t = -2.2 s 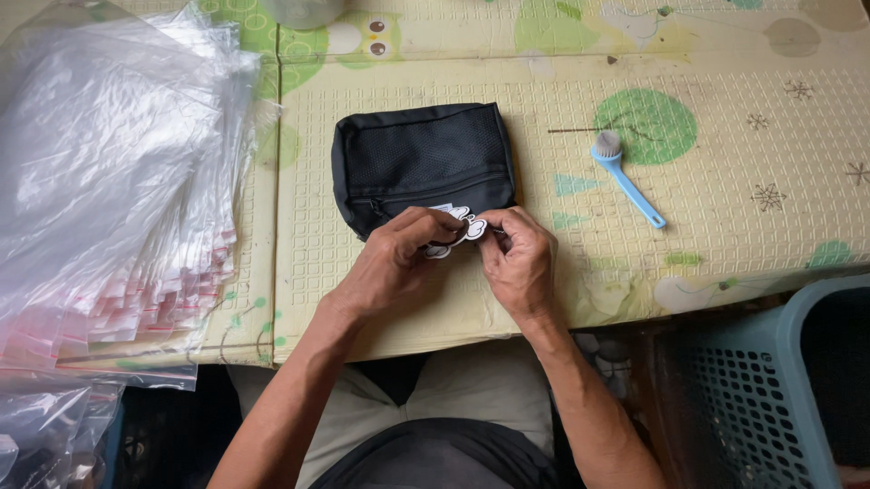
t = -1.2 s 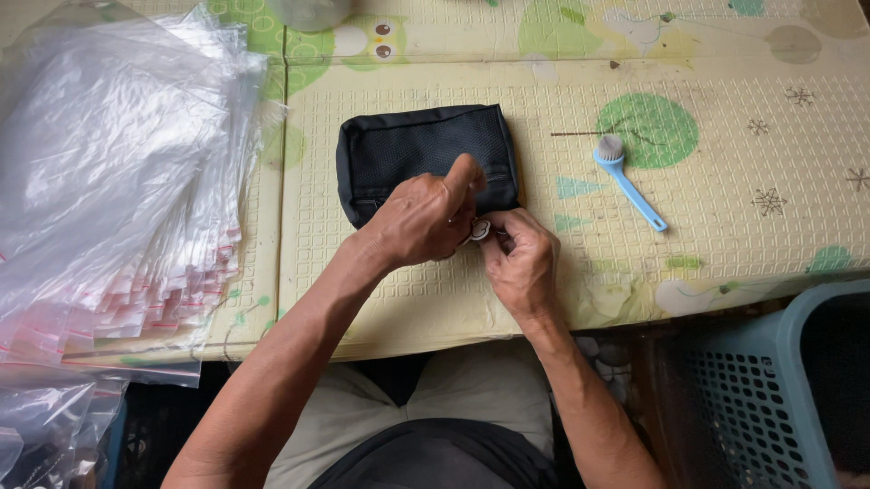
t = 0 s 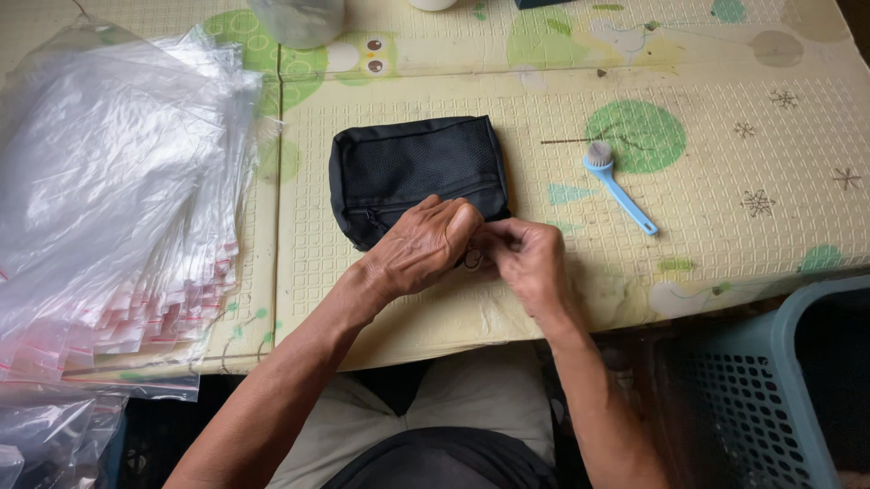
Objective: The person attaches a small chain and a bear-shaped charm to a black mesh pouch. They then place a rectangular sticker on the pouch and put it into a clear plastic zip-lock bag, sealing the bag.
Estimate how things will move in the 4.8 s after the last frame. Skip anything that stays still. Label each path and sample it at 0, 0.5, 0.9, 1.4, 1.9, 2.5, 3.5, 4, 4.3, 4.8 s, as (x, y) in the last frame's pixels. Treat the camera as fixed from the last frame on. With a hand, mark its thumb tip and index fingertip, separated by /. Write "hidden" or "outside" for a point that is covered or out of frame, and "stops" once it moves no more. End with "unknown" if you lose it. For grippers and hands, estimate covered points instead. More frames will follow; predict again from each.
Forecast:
brown and white bear-shaped charm: (453, 251) (445, 243) (448, 224) (452, 217) stops
left hand: (474, 235)/(463, 238) (461, 291)/(451, 213) (446, 257)/(472, 226) (470, 245)/(473, 233) (472, 242)/(471, 234) (465, 237)/(467, 234) (465, 239)/(465, 234) (465, 238)/(462, 235) stops

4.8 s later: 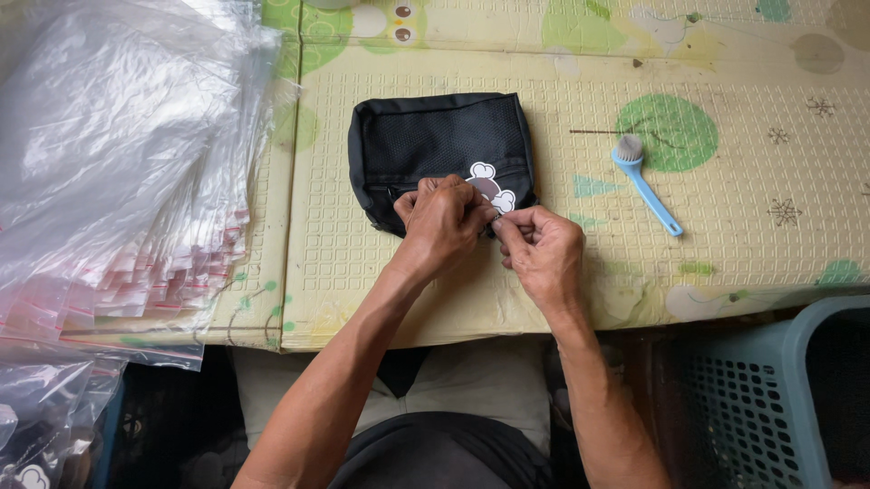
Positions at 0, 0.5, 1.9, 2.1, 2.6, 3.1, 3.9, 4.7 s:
small metal ball chain: (495, 217) (494, 219) (495, 221) (498, 217) (500, 222) (506, 222) (508, 225) (498, 235)
right hand: (500, 225)/(499, 223) (501, 221)/(500, 220) (508, 221)/(510, 221) (509, 218)/(511, 215) (508, 219)/(505, 220) (515, 217)/(512, 221) (516, 231)/(515, 226) (504, 236)/(497, 237)

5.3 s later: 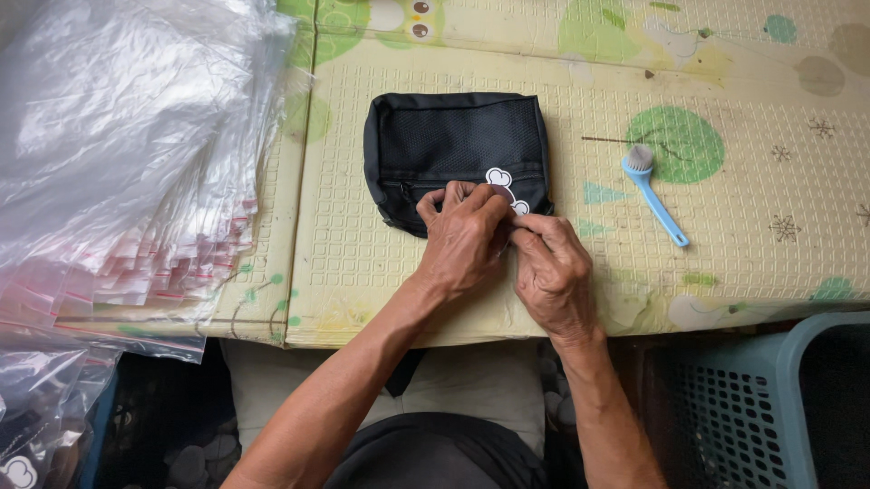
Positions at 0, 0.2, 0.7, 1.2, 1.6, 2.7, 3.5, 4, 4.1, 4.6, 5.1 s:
brown and white bear-shaped charm: (495, 202) (495, 201) (492, 203) (492, 202) (493, 202) (490, 204) (490, 200) (492, 200) (490, 200) (490, 198) (473, 183)
small metal ball chain: (514, 221) (517, 223) (521, 220) (517, 220) (514, 223) (514, 223) (513, 227) (512, 230) (512, 230) (510, 232) (498, 205)
left hand: (508, 230)/(502, 223) (510, 228)/(504, 225) (507, 234)/(504, 226) (505, 236)/(501, 225) (503, 234)/(501, 225) (509, 228)/(512, 216) (494, 232)/(499, 220) (495, 236)/(495, 224) (495, 234)/(493, 224) (487, 233)/(487, 225) (481, 218)/(478, 209)
right hand: (519, 232)/(509, 244) (524, 225)/(521, 233) (527, 227)/(522, 229) (525, 226)/(519, 224) (522, 226)/(519, 225) (524, 222)/(513, 224) (525, 230)/(517, 228) (526, 229)/(528, 234) (525, 233)/(527, 237) (519, 239)/(523, 247) (539, 238)/(543, 249)

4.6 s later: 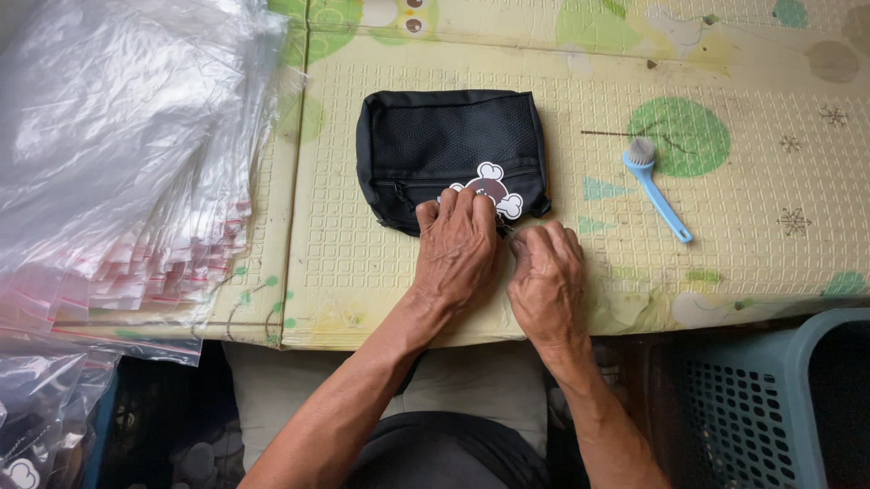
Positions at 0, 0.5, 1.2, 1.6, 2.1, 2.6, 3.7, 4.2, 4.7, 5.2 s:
black mesh pouch: (453, 162) (438, 150) (440, 150) (448, 149) stops
brown and white bear-shaped charm: (485, 197) (468, 181) (467, 182) (487, 190) stops
small metal ball chain: (507, 231) (497, 205) stops
white rectangular NAWRI sticker: hidden hidden hidden hidden hidden outside (271, 153) (325, 139) (335, 144) (390, 102)
left hand: (483, 233)/(483, 224) (477, 217)/(473, 208) (410, 176)/(381, 147) (422, 153)/(387, 136) (415, 135)/(393, 132) (413, 130)/(394, 129) (387, 133)/(387, 123) (385, 140)/(383, 126) (384, 142)/(383, 133) (400, 163)/(376, 119)
right hand: (515, 238)/(520, 247) (535, 237)/(540, 248) (489, 177)/(503, 151) (574, 79)/(577, 75) outside outside (409, 141)/(417, 127) (424, 142)/(429, 138) (431, 152)/(434, 141) (476, 111)/(468, 105)

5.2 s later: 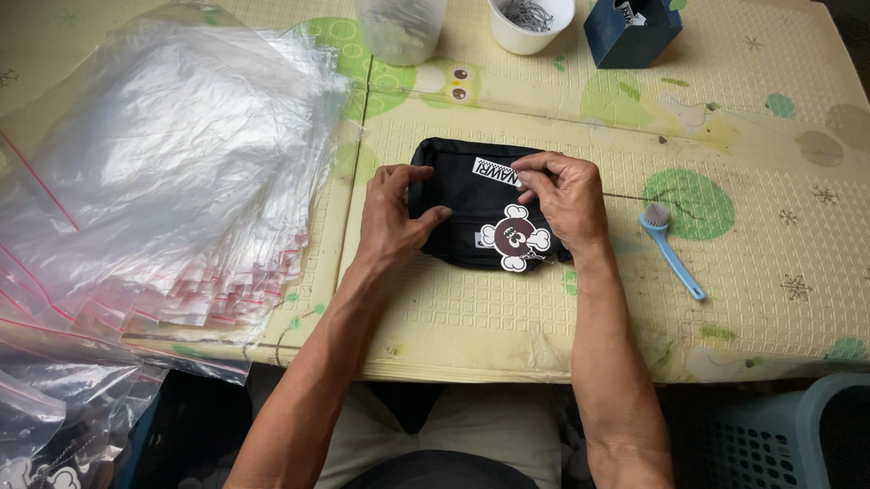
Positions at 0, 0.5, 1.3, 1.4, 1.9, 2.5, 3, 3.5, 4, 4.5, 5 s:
black mesh pouch: (488, 204) (491, 200) (493, 201) (494, 201) (518, 204) (524, 209) (531, 205) (532, 206) stops
white rectangular NAWRI sticker: (496, 173) (487, 189) (526, 196) stops
clear zip-lock bag: hidden hidden hidden hidden hidden (159, 191) (346, 185) (344, 171) (359, 226) (392, 220) (376, 236)
clear zip-lock bag: hidden hidden hidden hidden hidden hidden hidden hidden hidden (317, 204) (278, 192)
left hand: (446, 210)/(428, 172) (428, 201)/(429, 177) (425, 196)/(428, 180) (426, 195)/(428, 180) (359, 152)/(347, 137) (174, 153)/(178, 154) (369, 133)/(365, 154) (374, 209)/(376, 209) (410, 254)/(410, 246) (308, 195)/(292, 180) (404, 112)/(328, 90)
right hand: (517, 171)/(511, 166) (495, 195)/(489, 185) (532, 200)/(546, 175) (533, 203)/(546, 175) (570, 214)/(575, 186) (578, 217)/(586, 190) (589, 218)/(598, 192) (590, 215)/(601, 193) (433, 259)/(427, 245) (457, 278)/(453, 280) (423, 309)/(427, 317)

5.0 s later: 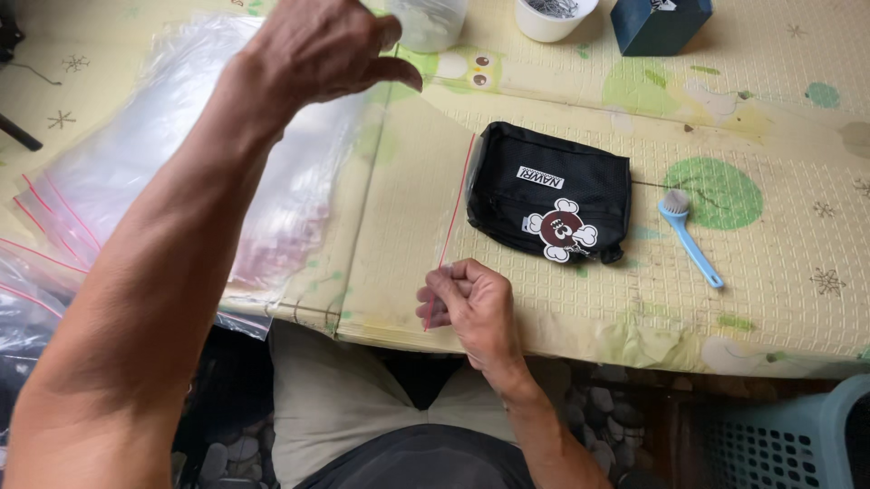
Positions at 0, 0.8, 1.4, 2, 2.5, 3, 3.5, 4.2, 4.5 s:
black mesh pouch: (549, 192) (549, 192) (549, 192) (549, 192) (549, 192) (548, 190) (540, 235) (526, 227) (509, 222)
brown and white bear-shaped charm: (560, 230) (560, 230) (560, 230) (560, 230) (560, 230) (560, 230) (573, 266) (553, 256) (532, 247)
small metal ball chain: (578, 249) (578, 249) (578, 249) (578, 249) (578, 249) (575, 250) (597, 291) (583, 273) (561, 263)
white rectangular NAWRI sticker: (540, 178) (540, 178) (540, 178) (540, 178) (540, 178) (540, 176) (531, 216) (497, 212) (481, 205)
clear zip-lock bag: (387, 204) (377, 219) (375, 213) (374, 218) (373, 215) (390, 212) (391, 214) (382, 215) (381, 214)
clear zip-lock bag: (299, 156) (237, 188) (224, 189) stops
left hand: (420, 87)/(350, 65) (375, 156)/(352, 115) (417, 221)/(425, 216) (413, 228)/(418, 204) (420, 236)/(414, 222) (426, 239)/(439, 212) (441, 250)/(441, 204) (424, 252)/(444, 193) (420, 265)/(445, 206)
right hand: (429, 275)/(433, 283) (437, 275)/(444, 274) (436, 262)/(446, 249) (438, 192)/(450, 151) (432, 198)/(445, 169) (597, 224)/(627, 217) (609, 262)/(620, 241) (598, 242)/(601, 225) (578, 233)/(585, 216)

